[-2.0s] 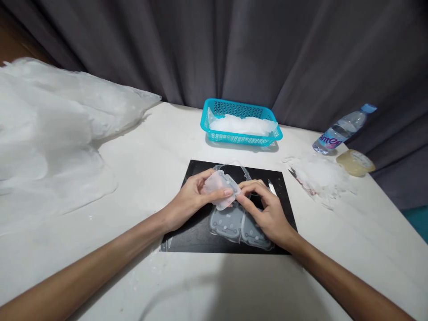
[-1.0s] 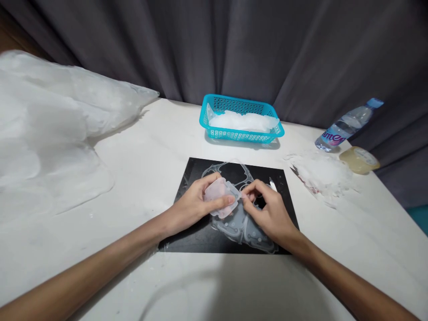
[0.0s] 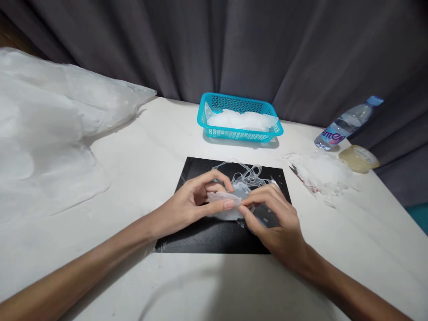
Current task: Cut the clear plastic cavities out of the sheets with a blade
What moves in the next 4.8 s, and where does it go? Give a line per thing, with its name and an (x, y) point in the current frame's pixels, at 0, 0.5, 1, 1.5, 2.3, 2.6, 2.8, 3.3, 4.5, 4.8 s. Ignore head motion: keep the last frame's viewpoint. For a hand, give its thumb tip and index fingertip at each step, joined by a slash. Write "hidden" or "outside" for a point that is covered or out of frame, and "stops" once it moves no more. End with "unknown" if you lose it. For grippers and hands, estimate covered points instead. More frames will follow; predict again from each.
white craft knife: (274, 184) (274, 184) (274, 184) (274, 184) (314, 167) (334, 192) (318, 198) (293, 212) (292, 222) (289, 226)
clear molded plastic sheet: (249, 189) (245, 188) (251, 202) (245, 201) (245, 193) (233, 180) stops
clear plastic cavity: (225, 205) (230, 205) (222, 203) (207, 107) stops
clear plastic cavity: (264, 225) (264, 225) (264, 225) (262, 222) (260, 211) (247, 190) stops
clear plastic cavity: (241, 192) (243, 194) (242, 203) (235, 201) (234, 199) (221, 184) (219, 178) (217, 184) stops
left hand: (233, 205)/(229, 198) (233, 208)/(228, 208) (227, 188)/(222, 190) (207, 111)/(205, 111) (243, 215)/(237, 194) (230, 193)/(222, 179) (239, 205)/(236, 193) (247, 224)/(249, 206) stops
right hand: (245, 205)/(243, 209) (252, 214)/(240, 208) (254, 192)/(256, 181) (282, 194)/(269, 178) (303, 171)/(293, 160) (295, 179)/(294, 179) (294, 190)/(266, 182) (261, 206)/(257, 206) (262, 211)/(254, 213) (258, 213)/(251, 211)

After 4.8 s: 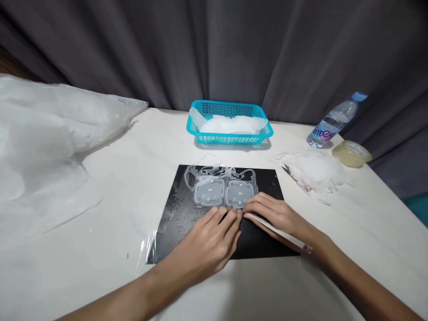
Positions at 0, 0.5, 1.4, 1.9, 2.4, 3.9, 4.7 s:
white craft knife: (277, 231) (272, 234) (305, 213) (285, 208) (273, 189) stops
clear molded plastic sheet: (223, 187) (223, 187) (233, 186) (232, 188) (230, 186) (235, 192) (236, 198)
clear plastic cavity: (239, 194) (239, 194) (249, 206) (245, 207) (244, 208) (224, 202) (220, 220)
clear plastic cavity: (209, 192) (209, 192) (226, 186) (224, 189) (224, 188) hidden hidden
left hand: (238, 231)/(243, 213) (237, 229)/(243, 212) (241, 205)/(242, 206) (237, 204)/(238, 205) (231, 209)/(245, 204) (225, 190)/(210, 192) (235, 211)/(228, 217)
right hand: (249, 218)/(243, 216) (248, 219)/(236, 211) (265, 205)/(255, 196) (283, 190)/(265, 184) (257, 212)/(249, 206) (262, 198)/(263, 192) (244, 217)/(236, 218)

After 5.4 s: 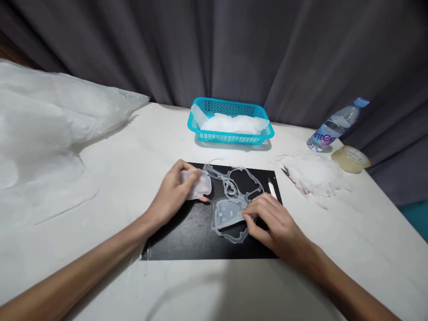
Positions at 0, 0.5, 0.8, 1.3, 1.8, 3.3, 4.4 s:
clear molded plastic sheet: (233, 198) (236, 198) (236, 197) (230, 185) (222, 191) (230, 186) (226, 188)
clear plastic cavity: (197, 184) (214, 202) (213, 199) (215, 196) (201, 116) (197, 118) (197, 118)
clear plastic cavity: (229, 214) (234, 223) (232, 220) (232, 208) (226, 205) (235, 206) (216, 207)
left hand: (210, 175)/(201, 179) (222, 187)/(216, 192) (220, 184)/(215, 191) (215, 179)/(212, 185) (197, 100)/(195, 102) (231, 217)/(234, 200) (217, 188)/(216, 186)
right hand: (248, 213)/(244, 218) (241, 224)/(249, 218) (244, 217)/(235, 196) (237, 214)/(231, 197) (238, 213)/(227, 207) (248, 192)/(245, 190) (242, 227)/(236, 223)

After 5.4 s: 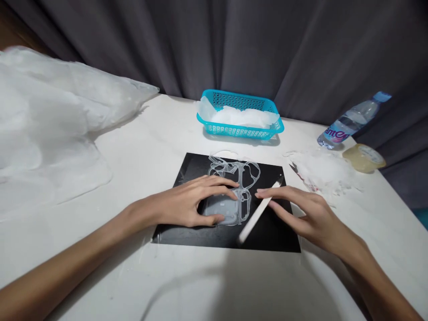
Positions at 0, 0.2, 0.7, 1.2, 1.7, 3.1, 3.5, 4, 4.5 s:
white craft knife: (260, 210) (290, 238) (267, 232) (262, 236) (263, 241) (264, 243) (263, 249) (263, 254) (263, 270)
left hand: (223, 218)/(238, 202) (219, 223)/(238, 201) (217, 233)/(241, 200) (218, 233)/(241, 202) (218, 232)/(242, 200) (219, 233)/(242, 200) (219, 232)/(242, 199) (219, 232)/(242, 199) (221, 229)/(239, 195)
right hand: (272, 205)/(261, 198) (264, 227)/(255, 223) (233, 238)/(228, 238) (233, 233)/(228, 231) (234, 238)/(227, 238) (234, 238)/(229, 235) (234, 233)/(230, 236) (232, 233)/(229, 234) (237, 235)/(223, 230)

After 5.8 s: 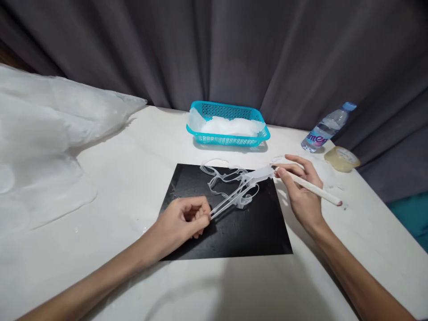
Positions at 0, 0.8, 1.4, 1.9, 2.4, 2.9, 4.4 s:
white craft knife: (308, 185) (258, 218) (254, 213) stops
clear molded plastic sheet: (234, 185) (228, 193) (226, 191) (227, 195) (234, 193) (229, 194) (224, 189)
clear plastic cavity: (259, 175) (209, 212) (213, 222) (192, 204) (214, 209) (208, 229) (212, 220)
left hand: (208, 222)/(201, 226) (217, 205)/(212, 210) (227, 216)/(217, 212) (198, 190)/(195, 197) (216, 200)/(206, 198) (225, 215)/(202, 221) (218, 199)/(216, 203)
right hand: (277, 170)/(283, 159) (263, 200)/(249, 197) (235, 219)/(227, 216) (243, 215)/(241, 222) (246, 205)/(248, 189) (234, 224)/(223, 211) (237, 208)/(231, 212)

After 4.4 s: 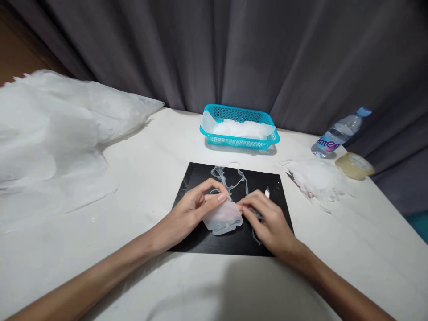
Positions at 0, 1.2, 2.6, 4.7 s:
clear plastic cavity: (223, 215) (237, 212) (241, 213) hidden
left hand: (229, 195)/(227, 200) (225, 196)/(227, 202) (239, 213)/(235, 211) (72, 96)/(33, 88)
right hand: (246, 206)/(240, 210) (255, 210)/(249, 208) (272, 194)/(269, 178) (251, 200)/(247, 193)

